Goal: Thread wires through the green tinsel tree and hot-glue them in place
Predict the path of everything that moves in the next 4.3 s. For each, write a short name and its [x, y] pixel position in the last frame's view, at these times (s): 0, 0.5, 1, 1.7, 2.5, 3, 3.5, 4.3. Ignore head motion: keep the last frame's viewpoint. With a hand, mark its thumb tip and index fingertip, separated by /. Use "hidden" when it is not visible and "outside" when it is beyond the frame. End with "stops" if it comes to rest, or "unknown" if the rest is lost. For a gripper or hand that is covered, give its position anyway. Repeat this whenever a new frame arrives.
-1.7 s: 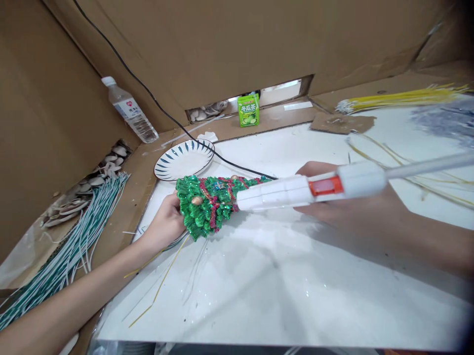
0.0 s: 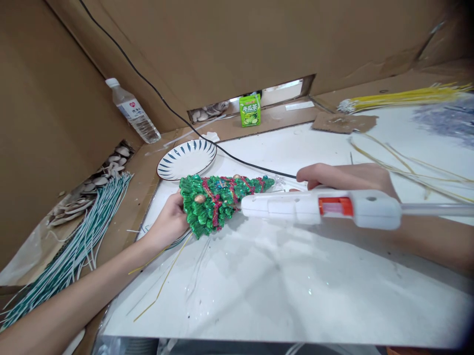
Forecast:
white hot glue gun: [322, 206] [318, 206] [345, 170] [308, 164] stops
left hand: [211, 210]/[212, 195] [212, 209]/[209, 185] [214, 211]/[213, 194] [214, 215]/[211, 212] [209, 212]/[214, 205] stops
right hand: [315, 198]/[303, 191] [313, 202]/[302, 191] [323, 166]/[323, 158] [339, 159]/[315, 145] [226, 208]/[208, 179] [225, 209]/[208, 179] [228, 204]/[205, 179] [228, 212]/[208, 180]

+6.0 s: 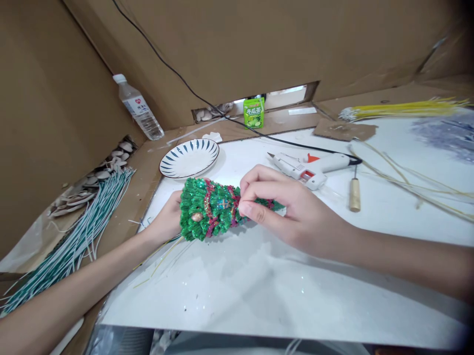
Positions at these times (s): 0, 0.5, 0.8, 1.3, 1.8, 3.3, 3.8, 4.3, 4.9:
left hand: [213, 212]/[212, 205] [213, 211]/[216, 188] [211, 214]/[213, 199] [212, 214]/[211, 213] [212, 214]/[212, 211] [208, 216]/[213, 205] [210, 216]/[213, 205] [208, 215]/[205, 214] [210, 214]/[203, 217]
right hand: [245, 207]/[249, 221] [244, 213]/[244, 225] [244, 211]/[249, 222] [246, 214]/[243, 226] [245, 216]/[250, 228] [231, 227]/[236, 228] [227, 236]/[227, 242] [236, 265]/[246, 270] [259, 221]/[253, 212]

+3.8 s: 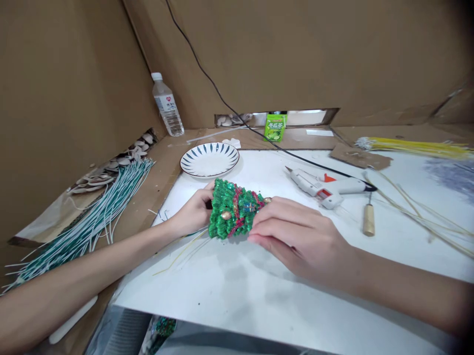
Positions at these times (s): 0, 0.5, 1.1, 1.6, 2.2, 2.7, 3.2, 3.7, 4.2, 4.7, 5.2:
left hand: [237, 217]/[236, 207] [236, 216]/[229, 215] [238, 215]/[227, 217] [235, 215]/[229, 216] [236, 216]/[231, 214] [235, 217]/[230, 216] [234, 217]/[229, 216] [235, 217]/[231, 216] stops
right hand: [260, 237]/[258, 243] [269, 266]/[274, 272] [287, 229]/[279, 220] [269, 270]/[272, 280] [277, 239]/[285, 243] [275, 249]/[284, 254] [274, 264]/[288, 273] [276, 239]/[274, 230] [285, 275]/[294, 292] [275, 244]/[278, 243] [289, 206]/[284, 207]

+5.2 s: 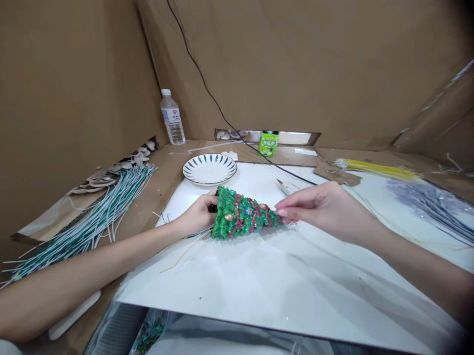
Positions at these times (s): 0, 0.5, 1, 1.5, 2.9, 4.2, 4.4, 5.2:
white hot glue gun: [290, 189] [290, 189] [290, 189] [290, 189] [347, 191] [325, 235] stops
left hand: [234, 219]/[232, 217] [236, 221]/[232, 218] [238, 221]/[231, 218] [237, 220]/[233, 215] [239, 219]/[235, 215] [238, 222]/[238, 203] stops
right hand: [280, 211]/[276, 212] [281, 187]/[279, 167] [294, 212]/[284, 199] [296, 212]/[289, 205] [323, 196]/[327, 185] [314, 228]/[310, 219] [314, 228]/[310, 219] [309, 229]/[308, 219]

